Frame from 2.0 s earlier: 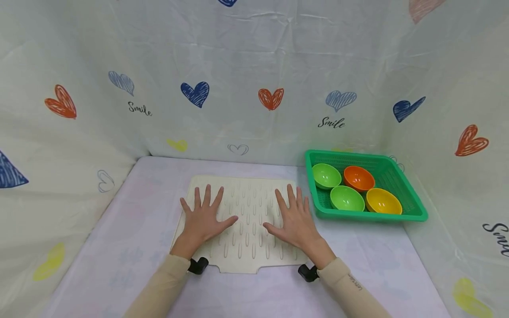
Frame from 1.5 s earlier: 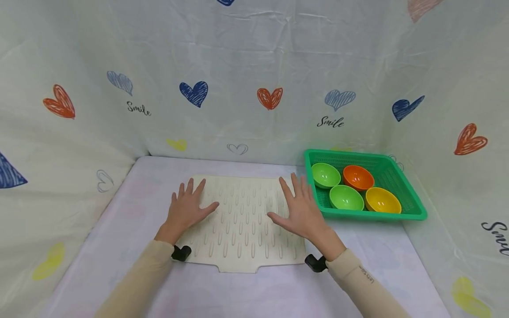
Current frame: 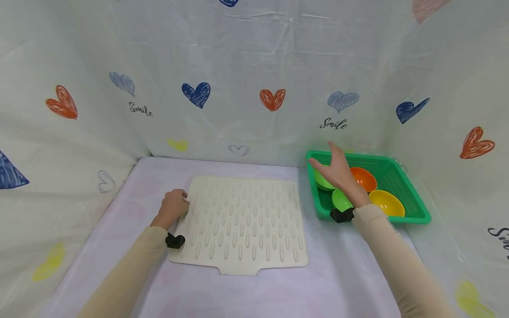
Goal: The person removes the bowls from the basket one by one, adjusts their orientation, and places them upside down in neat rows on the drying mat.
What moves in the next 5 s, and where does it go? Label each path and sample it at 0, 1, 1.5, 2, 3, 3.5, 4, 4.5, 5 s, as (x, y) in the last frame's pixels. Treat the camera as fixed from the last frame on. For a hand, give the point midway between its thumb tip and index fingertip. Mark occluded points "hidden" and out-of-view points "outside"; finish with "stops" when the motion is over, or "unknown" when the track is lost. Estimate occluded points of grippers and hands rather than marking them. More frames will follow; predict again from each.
green plastic bowl: (325, 179) (325, 179) (325, 179) (324, 176) (325, 172) (326, 166) (321, 168) (312, 172) (300, 178)
right hand: (320, 149) (331, 164) (328, 171) (328, 175) (329, 174) (330, 166) (324, 167) (315, 172) (302, 178)

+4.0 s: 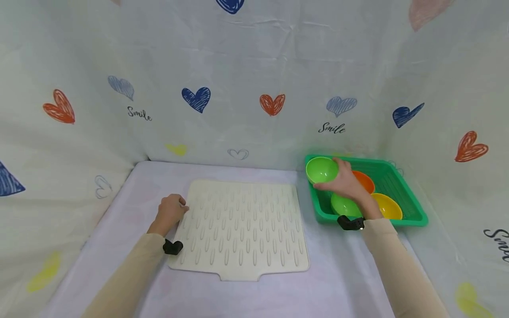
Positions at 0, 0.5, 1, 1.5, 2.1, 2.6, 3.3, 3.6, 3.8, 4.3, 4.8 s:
green plastic bowl: (322, 171) (313, 176) (302, 182) (286, 187) (272, 197) (264, 205) (263, 208) (263, 209) (262, 210) stops
left hand: (181, 209) (182, 210) (182, 210) (181, 210) (181, 210) (180, 210) (179, 212) (177, 213) (178, 212) (184, 207) (222, 198)
right hand: (323, 171) (315, 176) (302, 182) (285, 187) (272, 197) (264, 205) (262, 207) (261, 210) (262, 210) (259, 211) (258, 213)

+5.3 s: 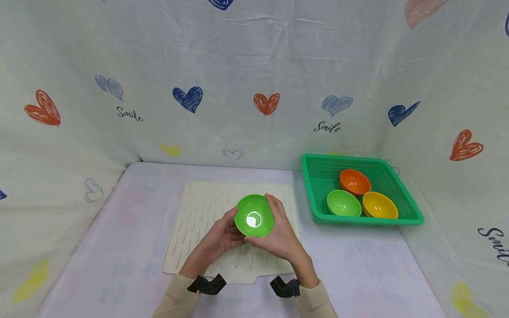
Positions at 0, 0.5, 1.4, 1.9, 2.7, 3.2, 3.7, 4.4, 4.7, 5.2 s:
green plastic bowl: (254, 216) (254, 217) (255, 219) (249, 217) (251, 220) (251, 222) (237, 222) (216, 212) (210, 211) (204, 205)
left hand: (242, 217) (241, 215) (243, 219) (244, 223) (244, 233) (239, 232) (223, 226) (202, 213) (196, 211) (189, 207)
right hand: (253, 217) (251, 217) (260, 210) (264, 210) (253, 220) (252, 224) (242, 225) (217, 214) (217, 211) (207, 206)

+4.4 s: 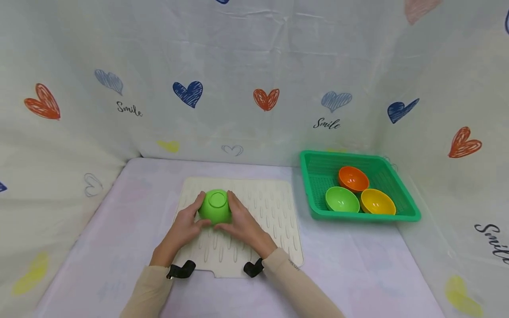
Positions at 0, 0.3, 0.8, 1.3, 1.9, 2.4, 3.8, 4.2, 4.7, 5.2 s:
green plastic bowl: (216, 208) (209, 207) (203, 200) (200, 198) stops
left hand: (202, 209) (195, 207) (188, 202) (184, 200) (184, 197) (185, 196) (172, 208) stops
right hand: (217, 209) (216, 207) (206, 202) (203, 199) (202, 197) (203, 196) (213, 190) (243, 164) (295, 141) (340, 139)

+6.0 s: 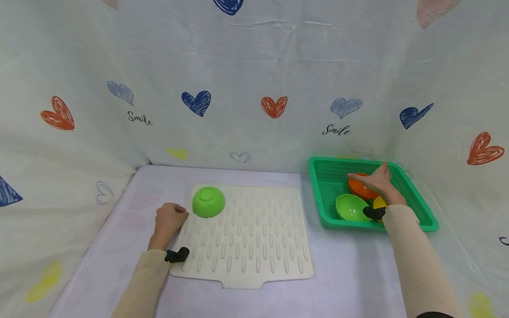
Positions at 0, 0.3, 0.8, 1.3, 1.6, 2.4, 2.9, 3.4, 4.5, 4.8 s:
orange plastic bowl: (363, 186) (363, 186) (363, 185) (360, 183) (360, 178) (361, 176) (357, 178) (351, 185) (292, 219) (285, 225)
right hand: (369, 167) (369, 175) (367, 182) (363, 187) (364, 182) (363, 177) (357, 180) (354, 185) (290, 220) (282, 225)

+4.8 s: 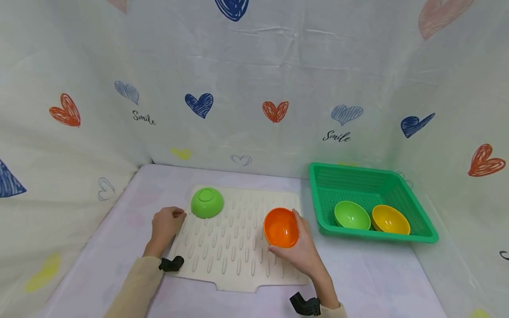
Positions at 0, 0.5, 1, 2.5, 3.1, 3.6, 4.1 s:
orange plastic bowl: (282, 228) (264, 232) (255, 232) (251, 233) (250, 232) (250, 230) (243, 225)
left hand: (178, 216) (175, 214) (188, 205) (239, 234) (238, 233) (237, 231) (235, 230)
right hand: (279, 229) (262, 231) (252, 232) (247, 232) (247, 232) (253, 226) (258, 224)

